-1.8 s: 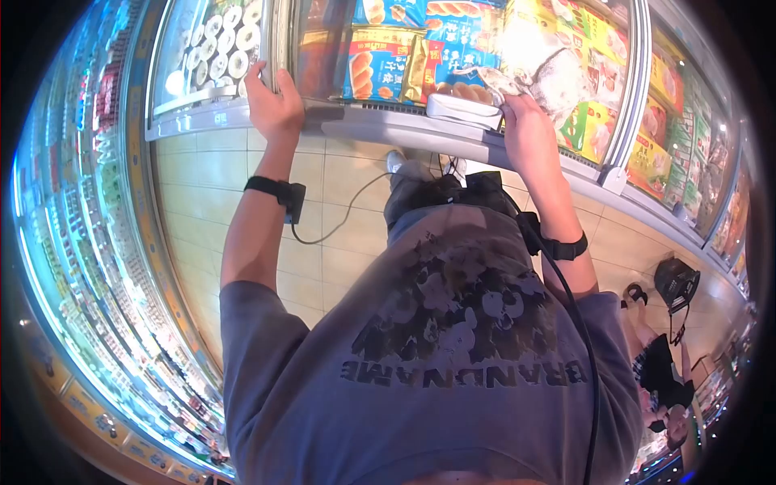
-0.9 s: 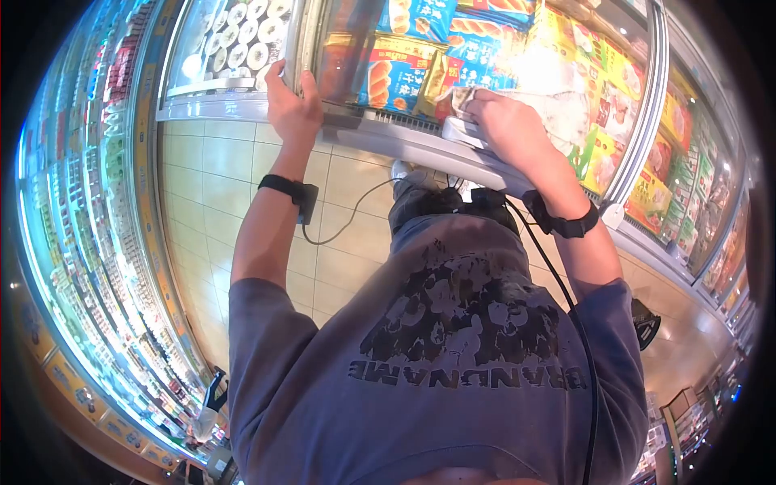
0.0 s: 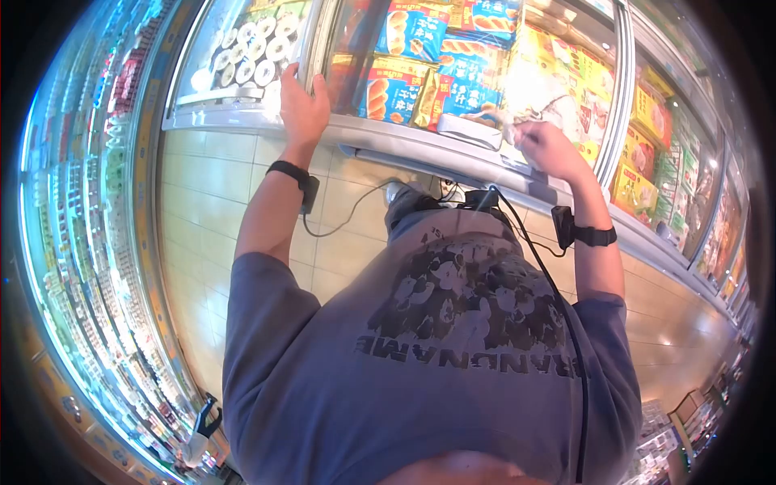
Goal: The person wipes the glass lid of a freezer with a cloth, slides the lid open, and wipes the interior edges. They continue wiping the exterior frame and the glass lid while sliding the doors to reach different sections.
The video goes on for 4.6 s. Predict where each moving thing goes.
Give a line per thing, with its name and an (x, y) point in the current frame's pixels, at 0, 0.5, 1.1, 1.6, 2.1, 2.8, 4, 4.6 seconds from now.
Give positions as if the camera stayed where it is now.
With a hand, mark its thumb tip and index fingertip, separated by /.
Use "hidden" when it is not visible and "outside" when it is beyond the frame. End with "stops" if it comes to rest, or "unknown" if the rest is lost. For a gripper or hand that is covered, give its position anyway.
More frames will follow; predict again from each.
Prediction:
off-white wiping cloth: (546, 112) (566, 160) (566, 193) (493, 150) (382, 44) (376, 88) (399, 81) (411, 88)
left hand: (319, 78)/(294, 65) (535, 160)/(540, 117) (563, 164)/(564, 147) (490, 135)/(487, 114) (409, 37)/(402, 31) (438, 113)/(450, 107) (461, 110)/(471, 111) (477, 115)/(487, 116)
right hand: (515, 139)/(518, 146) (599, 156)/(579, 144) (603, 186)/(590, 156) (515, 101)/(505, 104) (606, 173)/(622, 169) (607, 167)/(619, 172) stops

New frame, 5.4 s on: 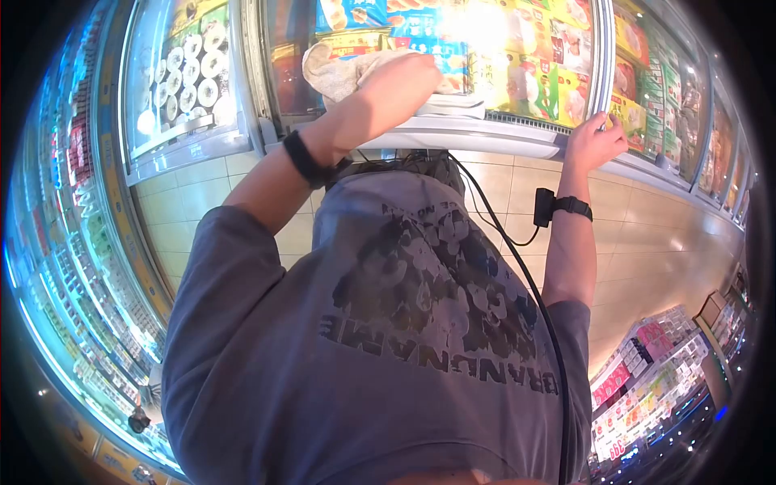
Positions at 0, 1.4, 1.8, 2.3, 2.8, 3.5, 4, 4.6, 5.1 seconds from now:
off-white wiping cloth: (352, 73) (340, 94) (341, 95) (336, 96) (336, 96) (338, 84) stops
left hand: (417, 84)/(431, 80) (408, 104)/(407, 93) (407, 120)/(404, 114) (401, 102)/(406, 95) (401, 99)/(408, 87) (402, 89)/(420, 80) (398, 94)/(417, 88) (406, 94)/(420, 86) (408, 92)/(411, 79)

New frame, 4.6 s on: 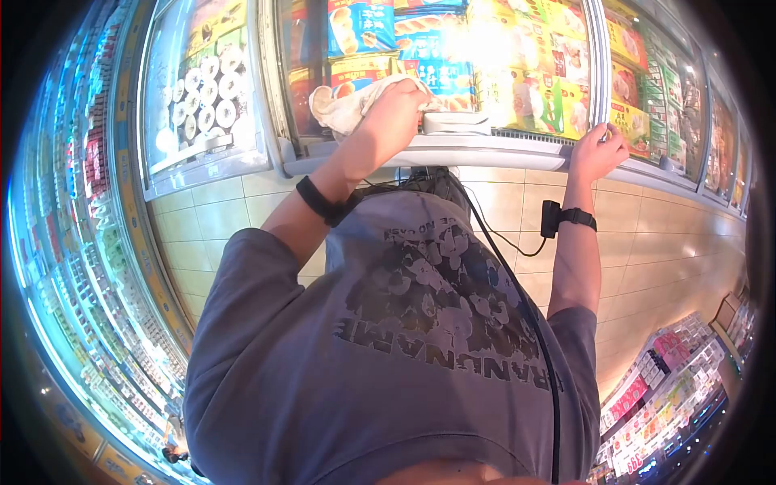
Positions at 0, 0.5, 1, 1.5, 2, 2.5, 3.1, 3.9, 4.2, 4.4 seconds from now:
off-white wiping cloth: (354, 105) (356, 106) (361, 114) (358, 108) (358, 113) (358, 107) (384, 88) (466, 92) (475, 92) (473, 86)
left hand: (415, 114)/(428, 107) (417, 112)/(419, 100) (419, 102)/(428, 104) (397, 80)/(400, 75) (412, 120)/(419, 109) (412, 109)/(427, 107) (441, 108)/(454, 111) (485, 107)/(490, 115) (497, 115)/(496, 122) (497, 125)/(493, 132)

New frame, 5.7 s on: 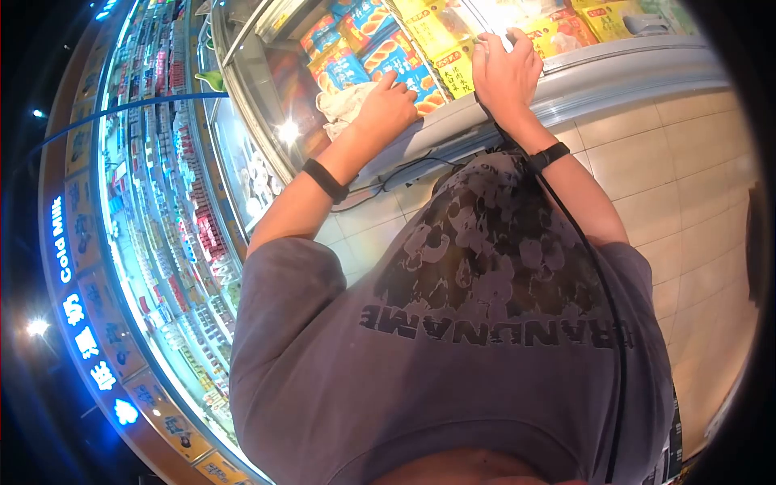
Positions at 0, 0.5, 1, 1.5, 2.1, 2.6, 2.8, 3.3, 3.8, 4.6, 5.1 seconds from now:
off-white wiping cloth: (352, 107) (349, 111) (378, 108) (432, 38) (460, 75) (452, 76) (452, 76) (448, 79) (447, 79) (446, 81) (455, 76)
left hand: (398, 114)/(399, 118) (399, 108)/(403, 101) (367, 102)/(372, 90) (363, 120)/(363, 113) (384, 127)/(375, 119) (383, 127)/(374, 120) (383, 125)/(375, 119) (384, 126)/(374, 119) (377, 137)/(369, 126) stops
right hand: (477, 48)/(484, 34) (476, 50)/(479, 39) (399, 107)/(385, 95) (373, 55)/(379, 39) (403, 113)/(405, 112) (397, 111)/(397, 107) (406, 119)/(405, 116) (399, 111)/(401, 106) (404, 118)/(404, 114) (411, 115)/(413, 115) (409, 107)/(417, 104)

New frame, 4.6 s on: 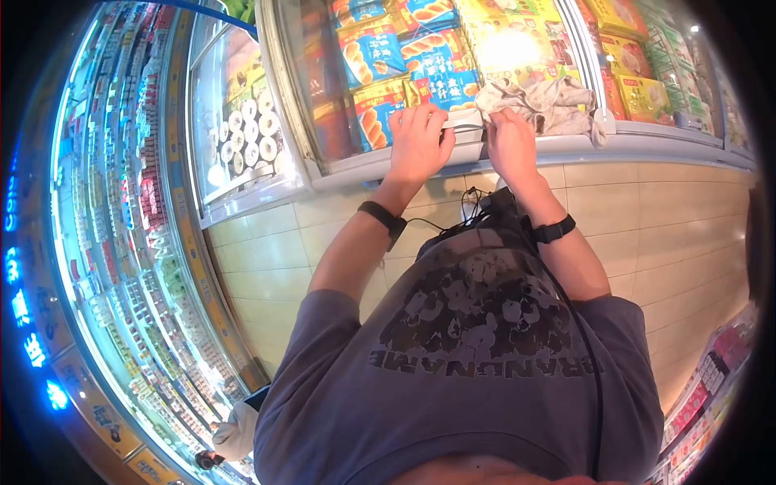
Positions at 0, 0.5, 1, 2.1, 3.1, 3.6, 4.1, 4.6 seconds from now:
off-white wiping cloth: (543, 107) (545, 104) (547, 105) (505, 69) (512, 77) (524, 84) (528, 88) (525, 94)
right hand: (494, 123)/(492, 123) (489, 114)/(490, 112) (486, 108)/(479, 100) (476, 101)/(466, 98) (489, 111)/(481, 106) (490, 121)/(485, 111) (491, 130)/(488, 124) (487, 143)/(482, 138)

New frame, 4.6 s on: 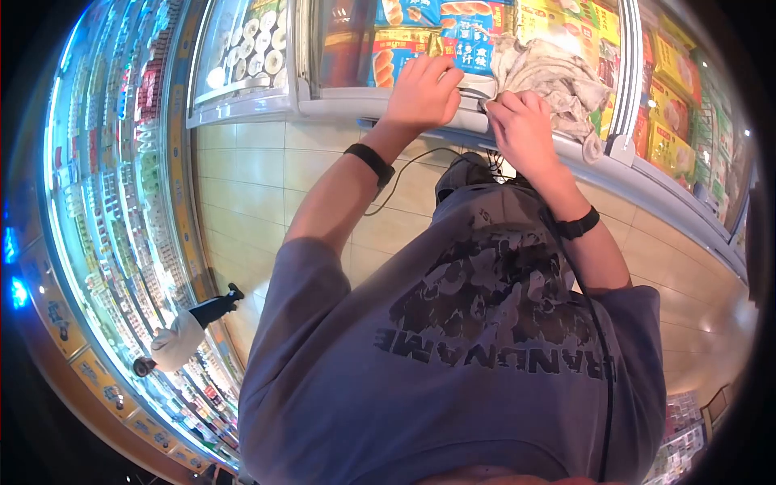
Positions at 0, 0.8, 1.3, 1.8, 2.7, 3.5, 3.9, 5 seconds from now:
off-white wiping cloth: (552, 85) (545, 92) (545, 96) (547, 99) (510, 96) (517, 97) stops
left hand: (452, 89)/(458, 77) (452, 89)/(454, 77) (396, 61)/(400, 49) (332, 48)/(326, 42) (328, 51)/(321, 46) (331, 53)/(324, 50) stops
right hand: (493, 117)/(489, 111) (500, 124)/(497, 112) (489, 121)/(486, 108) (479, 120)/(476, 107) (455, 116)/(451, 101) (468, 113)/(468, 99) (466, 114)/(468, 97) (457, 112)/(460, 94)

